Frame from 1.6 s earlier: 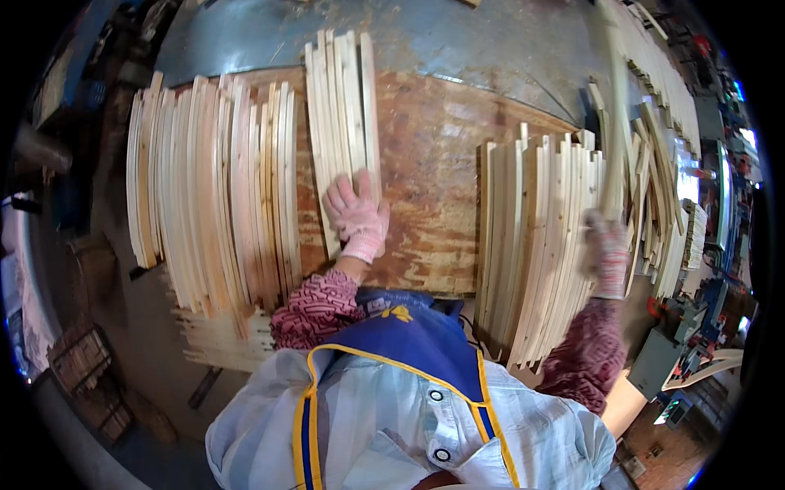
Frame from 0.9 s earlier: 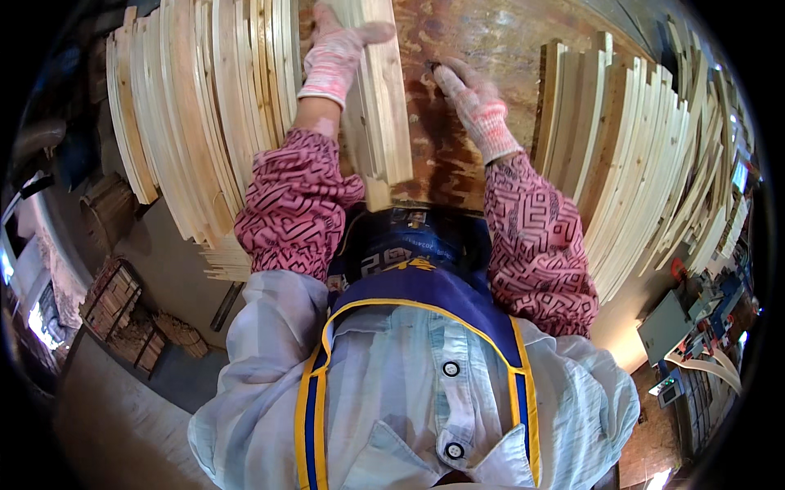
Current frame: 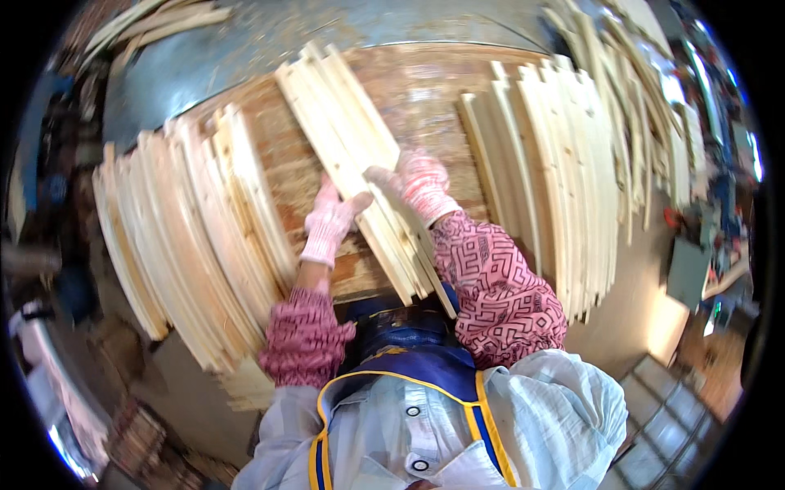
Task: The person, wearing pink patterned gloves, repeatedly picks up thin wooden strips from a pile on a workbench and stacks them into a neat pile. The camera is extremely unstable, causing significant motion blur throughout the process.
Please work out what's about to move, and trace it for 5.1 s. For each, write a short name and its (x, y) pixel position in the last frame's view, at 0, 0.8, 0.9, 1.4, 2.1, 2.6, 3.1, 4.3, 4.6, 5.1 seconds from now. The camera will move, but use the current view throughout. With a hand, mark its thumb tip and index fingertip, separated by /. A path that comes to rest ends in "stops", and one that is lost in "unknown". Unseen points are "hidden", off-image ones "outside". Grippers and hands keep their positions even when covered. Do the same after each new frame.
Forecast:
bundle of pale wooden strips: (362, 171) (581, 184) (574, 179) hidden hidden hidden hidden hidden hidden hidden
pale wooden strip: hidden outside outside outside (320, 6) (280, 71) (294, 117) (284, 121) stops
tan wooden strip: hidden hidden hidden outside outside (300, 81) (304, 117) (296, 120) stops
long curved wooden strip: hidden hidden hidden hidden hidden outside outside (251, 66) outside (600, 60)
short pale wooden strip: hidden hidden hidden outside outside outside outside (323, 42) (315, 52) (327, 45)
left hand: (371, 194)/(344, 165) (597, 242)/(570, 190) (590, 242)/(565, 192) (374, 46)/(360, 38) (354, 40)/(356, 33) (338, 100)/(311, 92) (351, 177)/(306, 165) (280, 99)/(289, 91) (473, 185)/(446, 129) (363, 78)/(325, 67)
right hand: (370, 174)/(405, 157) (609, 190)/(621, 197) (602, 189)/(612, 197) outside outside (328, 87)/(327, 86) (274, 10)/outside (358, 93)/(374, 70) (491, 3)/outside (595, 15)/(616, 4)

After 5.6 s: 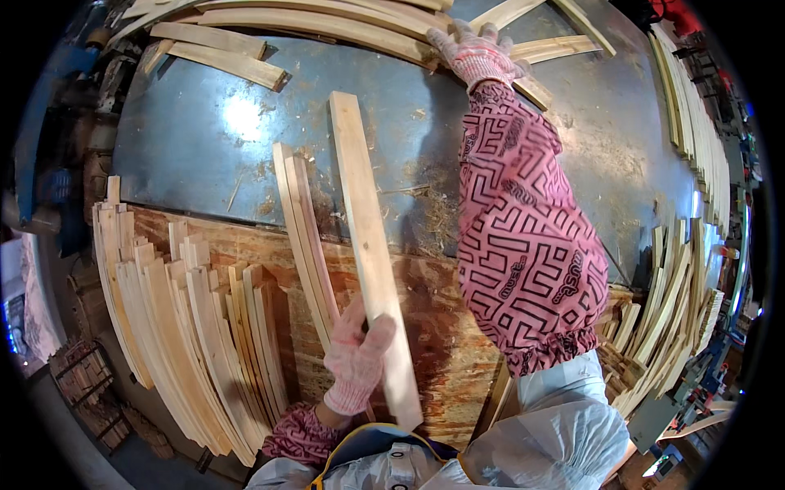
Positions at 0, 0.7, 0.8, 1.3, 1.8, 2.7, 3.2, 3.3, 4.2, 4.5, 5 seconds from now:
pale wooden strip: (298, 245) (298, 245) (298, 245) (315, 252) (337, 329) (338, 328) (338, 328) (338, 328) (338, 328) hidden hidden
tan wooden strip: (314, 251) (314, 251) (314, 251) (328, 253) (346, 330) (347, 336) (347, 336) (347, 336) (347, 336) hidden hidden
short pale wooden strip: (372, 251) (341, 303) (341, 303) (337, 284) (352, 346) (358, 334) (358, 334) (358, 334) (358, 334) hidden hidden
short yellowish wooden strip: (546, 50) (490, 350) (461, 345) (372, 285) (364, 337) (367, 338) (367, 338) (367, 338) (367, 338) hidden hidden
flat beige wooden strip: (503, 15) (524, 324) (494, 351) (467, 345) (429, 313) (295, 321) (302, 324) (299, 314) (290, 311) (290, 311) hidden
curved pale wooden strip: hidden hidden hidden hidden hidden (301, 19) (278, 41) (290, 71) (366, 376) (350, 376) hidden
curved tan wooden strip: hidden hidden hidden hidden hidden (301, 39) (313, 97) (315, 105) (415, 347) (386, 332) hidden
short tan wooden strip: (227, 64) (227, 64) (227, 64) (227, 64) (227, 64) (227, 64) (227, 64) (227, 64) (227, 64) (227, 64) (198, 67)
long tan wooden strip: hidden hidden hidden hidden hidden (452, 58) (452, 58) (452, 58) (452, 58) (452, 58) (461, 83)
left hand: (385, 322)/(386, 307) (461, 394)/(461, 360) (461, 403)/(468, 386) (388, 359)/(351, 328) (387, 398)/(354, 370) (300, 374)/(268, 354) (304, 376)/(273, 349) (303, 373)/(275, 347) (385, 400)/(367, 374) (350, 351)/(332, 319) (270, 70)/(231, 76)
right hand: (430, 37)/(459, 20) (501, 458)/(479, 412) (481, 461)/(462, 423) (449, 430)/(435, 413) (401, 430)/(401, 403) (415, 187)/(430, 150) (378, 103)/(385, 76) (391, 133)/(393, 116) (399, 410)/(412, 375) (396, 347)/(405, 327) (484, 138)/(502, 106)

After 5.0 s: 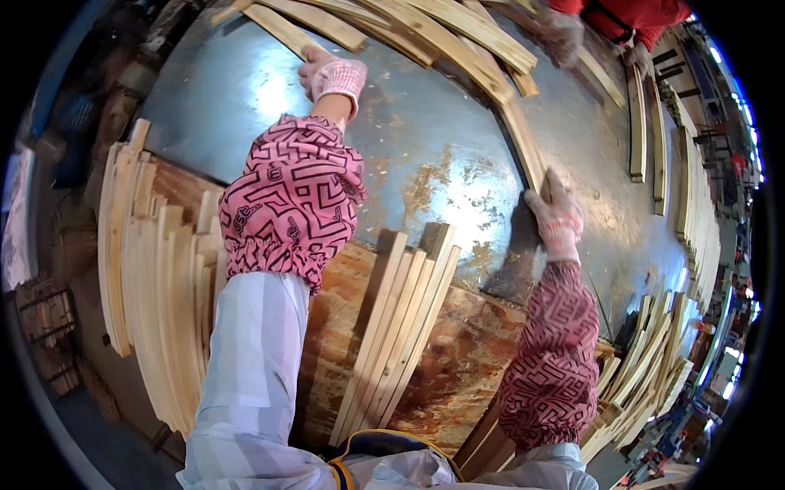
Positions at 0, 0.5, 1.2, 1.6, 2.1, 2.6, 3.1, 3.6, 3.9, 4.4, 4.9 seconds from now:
short tan wooden strip: (292, 37) (344, 344) (370, 409) (370, 409) (370, 409) (370, 409) (370, 409) (370, 409) (370, 409) hidden hidden
long tan wooden strip: (521, 141) (515, 352) (407, 361) (407, 361) hidden hidden hidden hidden hidden hidden hidden
knotty wooden strip: (448, 43) (448, 43) (448, 43) (430, 90) (486, 200) (656, 427) hidden hidden hidden hidden hidden
flat pale wooden strip: hidden (338, 28) (338, 28) (338, 28) (338, 28) (338, 28) (372, 47) (343, 101) (323, 126) (306, 368) (385, 281)
pinkish wooden strip: hidden hidden hidden hidden hidden hidden (392, 81) (374, 57) (353, 67) (460, 310) (495, 295)
left hand: (358, 68)/(316, 59) (305, 361)/(350, 344) (308, 417)/(290, 396) (302, 424)/(282, 401) (402, 366)/(376, 321) (383, 354)/(373, 314) (403, 156)/(372, 121) (370, 122)/(374, 117) (354, 155)/(361, 148) (258, 404)/(329, 399) (368, 336)/(351, 306)
right hand: (532, 196)/(552, 173) (507, 407)/(485, 395) (420, 377)/(437, 351) (492, 196)/(514, 168) (495, 362)/(523, 331) (612, 469)/(637, 466) (503, 146)/(511, 102) (430, 130)/(440, 100) (417, 131)/(435, 104) (474, 406)/(459, 389) (476, 361)/(475, 343)

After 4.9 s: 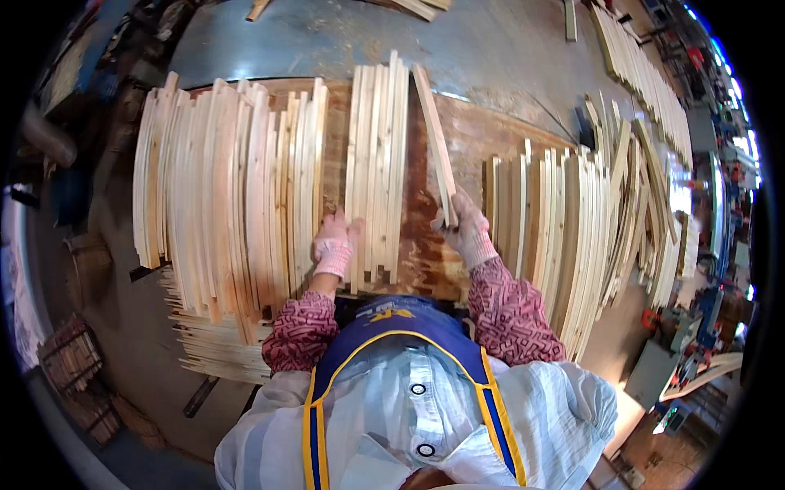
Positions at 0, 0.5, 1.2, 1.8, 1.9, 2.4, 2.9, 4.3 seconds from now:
pinkish wooden strip: (435, 145) (443, 132) (160, 347) (200, 281) (195, 282) hidden hidden hidden
pale knotty wooden strip: hidden hidden hidden hidden hidden (399, 14) (399, 14) (326, 175)
left hand: (354, 224)/(334, 206) (399, 179)/(391, 148) (202, 361)/(186, 370) (218, 278)/(220, 279) (218, 279)/(218, 281) (211, 336)/(206, 334) (338, 274)/(322, 253) (330, 276)/(311, 248)
right hand: (443, 202)/(439, 192) (446, 191)/(444, 175) (410, 187)/(406, 189) (477, 221)/(477, 234) (474, 233)/(474, 244) (462, 231)/(461, 225) (422, 120)/(434, 106) (451, 139)/(435, 151)

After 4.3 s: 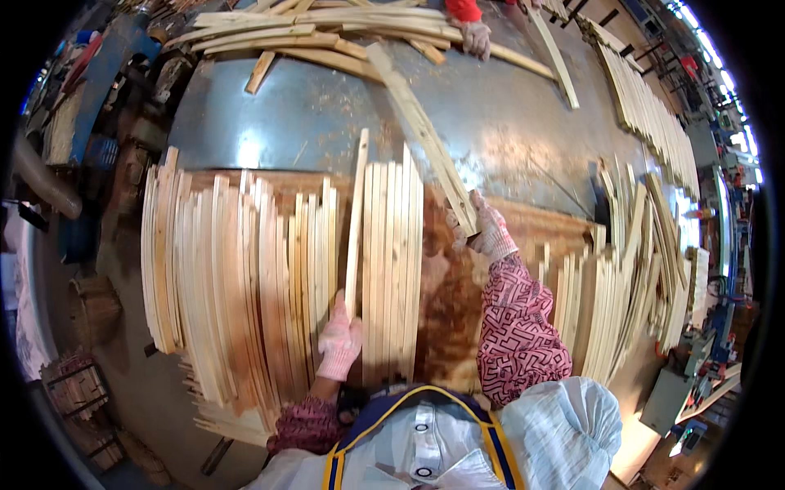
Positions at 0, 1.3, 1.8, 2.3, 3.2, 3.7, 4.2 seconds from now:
small bunch of wooden strips: (426, 137) (428, 240) (445, 310) (432, 306) (474, 352) (482, 363) (509, 378)
bundle of pale wooden strips: (392, 263) (380, 279) (395, 321) (402, 305) (452, 359) (448, 355) (479, 351)
left hand: (357, 321)/(338, 293) (403, 327)/(363, 291) (371, 316)/(416, 311) (385, 293)/(371, 279) (465, 373)/(426, 339) (456, 367)/(417, 343) (507, 363)/(477, 336)
right hand: (473, 190)/(458, 201) (424, 310)/(458, 284) (458, 326)/(432, 318) (448, 303)/(455, 294) (474, 416)/(486, 403) (479, 420)/(484, 408) (514, 439)/(520, 426)

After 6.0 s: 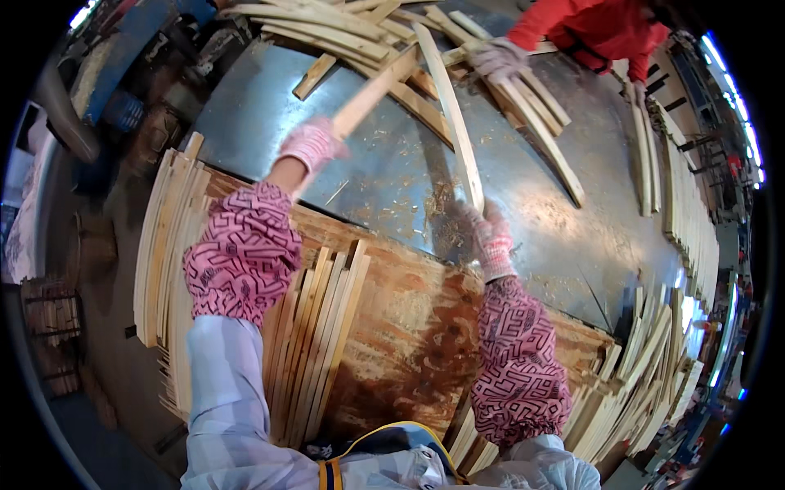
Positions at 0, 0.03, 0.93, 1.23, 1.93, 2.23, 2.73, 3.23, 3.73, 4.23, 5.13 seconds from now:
short pinkish wooden strip: (358, 110) (358, 124) (410, 317) (410, 317) (410, 317) (410, 317) (410, 317) (424, 303) (384, 330) (386, 279) (387, 313)
long whitish wooden strip: (454, 116) (462, 120) (452, 364) (455, 348) (165, 407) (198, 379) hidden hidden hidden hidden hidden
golden wooden strip: hidden hidden hidden hidden hidden hidden hidden hidden (405, 121) (410, 96) (415, 249)
left hand: (339, 146)/(322, 133) (345, 156)/(329, 143) (452, 379)/(465, 357) (441, 380)/(449, 356) (183, 419)/(171, 409) (204, 387)/(204, 382) (208, 326)/(207, 325) (185, 414)/(179, 406) (387, 359)/(381, 337) (379, 372)/(362, 344) (408, 281)/(398, 243)
right hand: (466, 206)/(483, 193) (461, 215)/(478, 204) (470, 435)/(466, 407) (423, 446)/(421, 432) (398, 441)/(404, 414) (400, 427)/(411, 409) (407, 433)/(421, 419) (398, 372)/(432, 354) (378, 412)/(378, 390) (443, 151)/(460, 125) (509, 186)/(535, 162)

